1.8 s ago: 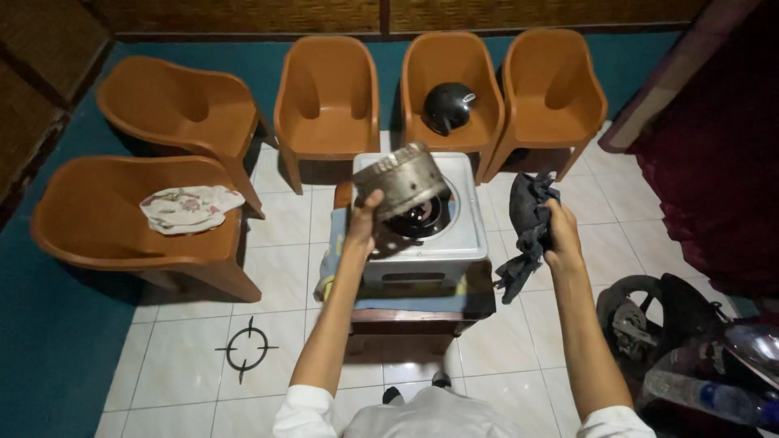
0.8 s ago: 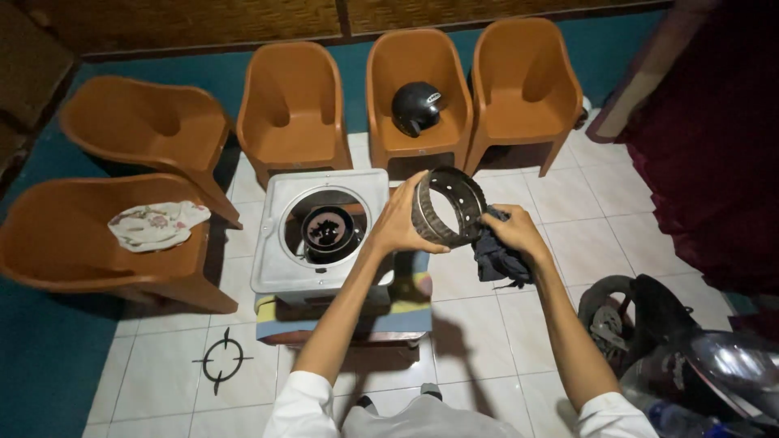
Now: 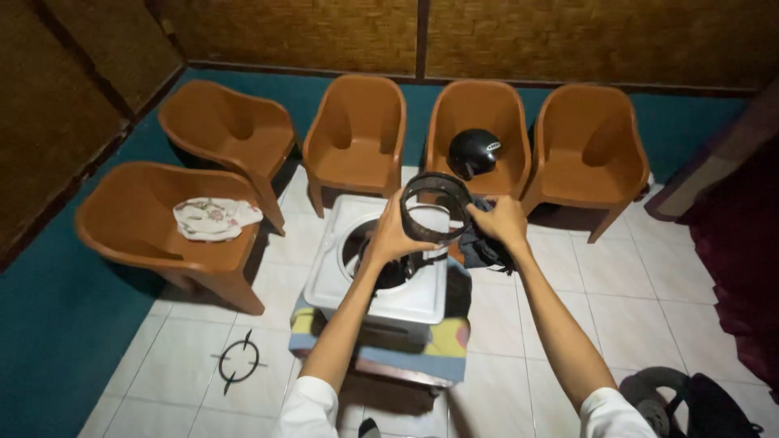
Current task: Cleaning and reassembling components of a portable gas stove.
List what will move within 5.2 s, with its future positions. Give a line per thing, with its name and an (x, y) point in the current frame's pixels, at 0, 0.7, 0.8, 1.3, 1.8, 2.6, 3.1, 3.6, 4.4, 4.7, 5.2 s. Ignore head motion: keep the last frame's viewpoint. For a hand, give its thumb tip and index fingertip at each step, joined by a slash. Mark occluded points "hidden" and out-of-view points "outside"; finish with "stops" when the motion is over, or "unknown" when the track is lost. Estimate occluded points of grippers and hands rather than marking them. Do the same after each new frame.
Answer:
short metal burner ring: (436, 208) (409, 210) (411, 211) (422, 209) (429, 209) (377, 242) (206, 364) (131, 408) (123, 248) (160, 226) (191, 233)
dark cleaning cloth: (483, 245) (455, 243) (457, 244) (470, 245) (474, 254) (436, 298) (289, 406) outside (162, 293) (187, 265) (217, 260)
left hand: (437, 247)/(405, 184) (407, 245)/(386, 184) (408, 245)/(386, 184) (417, 246)/(399, 184) (429, 242)/(402, 186) (386, 277)/(343, 207) (233, 393)/(166, 329) (165, 433)/(91, 392) (122, 290)/(96, 268) (134, 264)/(115, 245) (162, 251)/(149, 241)
right hand: (469, 207)/(483, 202) (440, 211)/(462, 205) (442, 212)/(463, 207) (455, 212)/(475, 212) (463, 209)/(479, 222) (413, 271)/(414, 250) (256, 386)/(257, 364) (170, 425)/(173, 406) (140, 268)/(148, 262) (173, 245)/(178, 242) (205, 244)/(205, 242)

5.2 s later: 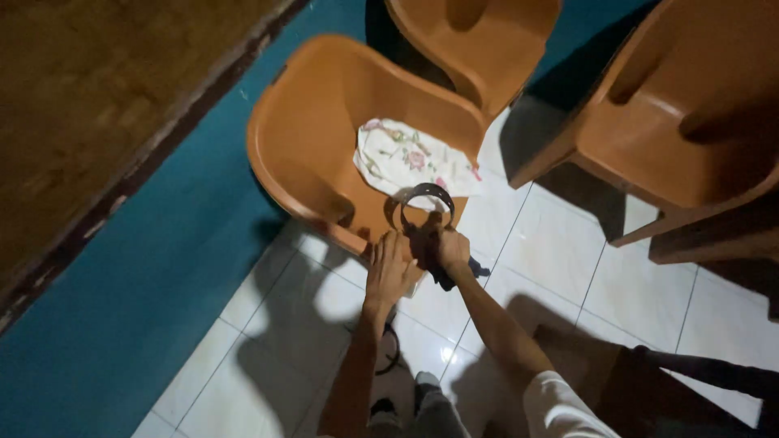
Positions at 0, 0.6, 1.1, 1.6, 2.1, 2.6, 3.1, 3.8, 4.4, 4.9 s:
short metal burner ring: (426, 211) (421, 213) (421, 214) (441, 205) stops
dark cleaning cloth: (449, 268) (446, 263) (457, 267) (508, 299) outside outside outside hidden hidden hidden
left hand: (415, 260)/(398, 231) (413, 253)/(396, 225) (417, 259)/(398, 231) (463, 298)/(454, 241) outside unknown
right hand: (438, 235)/(437, 230) (440, 235)/(435, 229) (444, 234)/(444, 219) (497, 262)/(516, 237) outside unknown

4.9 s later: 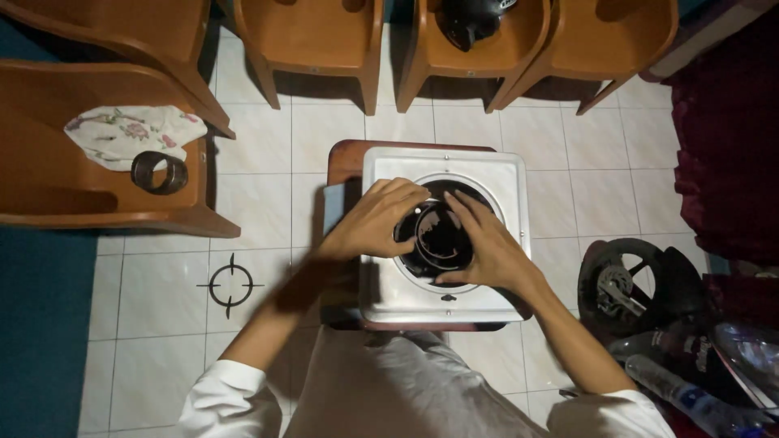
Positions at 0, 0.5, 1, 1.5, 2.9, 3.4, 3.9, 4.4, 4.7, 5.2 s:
black perforated burner cylinder: (441, 236) (438, 232) (437, 230) (443, 234) (474, 213) (554, 174) (469, 225) (449, 234) (445, 233) (431, 240)
left hand: (412, 240)/(426, 195) (413, 270)/(426, 199) (413, 263)/(427, 198) (411, 271)/(423, 197) (413, 297)/(422, 173) (422, 270)/(424, 172) (445, 274)/(459, 190) (424, 290)/(440, 179) (418, 278)/(426, 173) (421, 271)/(423, 191)
right hand: (440, 286)/(448, 193) (445, 275)/(454, 185) (443, 270)/(450, 185) (453, 271)/(456, 187) (487, 252)/(520, 159) (572, 207)/(637, 131) (491, 273)/(497, 160) (459, 286)/(463, 180) (452, 279)/(448, 181) (445, 284)/(433, 191)

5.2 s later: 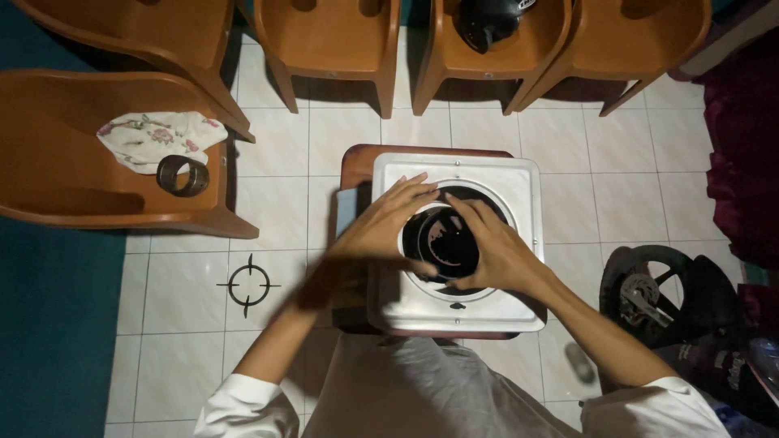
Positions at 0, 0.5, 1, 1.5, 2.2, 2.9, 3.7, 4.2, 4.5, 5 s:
left hand: (432, 274)/(436, 192) (420, 279)/(434, 213) (432, 279)/(437, 212) (435, 284)/(438, 215) (438, 285)/(440, 216) (437, 287)/(438, 214) (435, 280)/(438, 208) (435, 274)/(437, 209) (436, 283)/(441, 205) (426, 283)/(444, 214)
right hand: (457, 288)/(447, 193) (455, 289)/(444, 197) (462, 293)/(463, 195) (463, 289)/(466, 210) (466, 290)/(467, 211) (469, 292)/(473, 213) (468, 280)/(471, 209) (468, 278)/(472, 209) (472, 278)/(477, 211) (468, 286)/(478, 219)

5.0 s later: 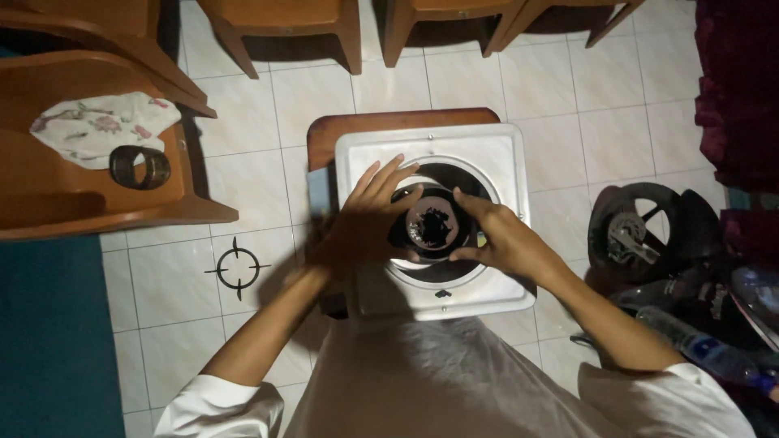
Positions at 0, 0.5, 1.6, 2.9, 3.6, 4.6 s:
right hand: (456, 260)/(457, 190) (463, 260)/(456, 190) (416, 276)/(421, 190) (437, 279)/(442, 179) (464, 257)/(456, 190) (446, 273)/(447, 190)

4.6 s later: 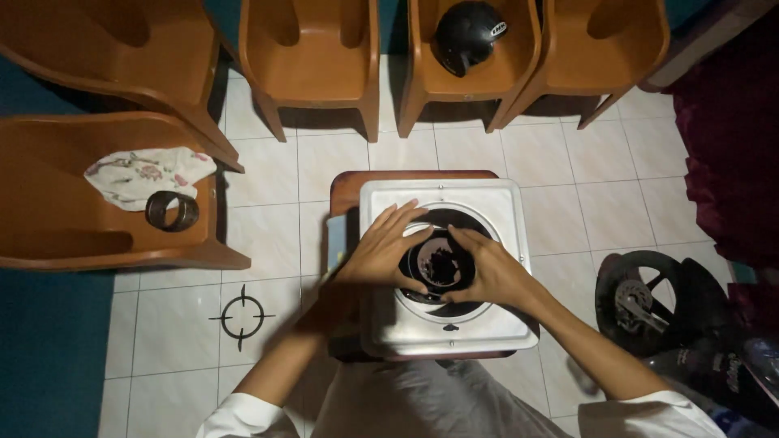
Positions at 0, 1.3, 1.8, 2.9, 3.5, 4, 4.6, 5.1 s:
left hand: (425, 295)/(430, 229) (424, 296)/(430, 229) (425, 295)/(432, 229) (425, 294)/(431, 226) (433, 293)/(430, 242) (430, 295)/(438, 216) (427, 284)/(423, 222) (414, 256)/(406, 223)
right hand: (450, 303)/(454, 225) (450, 304)/(452, 221) (454, 304)/(453, 225) (453, 304)/(468, 226) (455, 285)/(460, 235) (455, 298)/(453, 232) (476, 271)/(494, 218) (507, 256)/(516, 231)

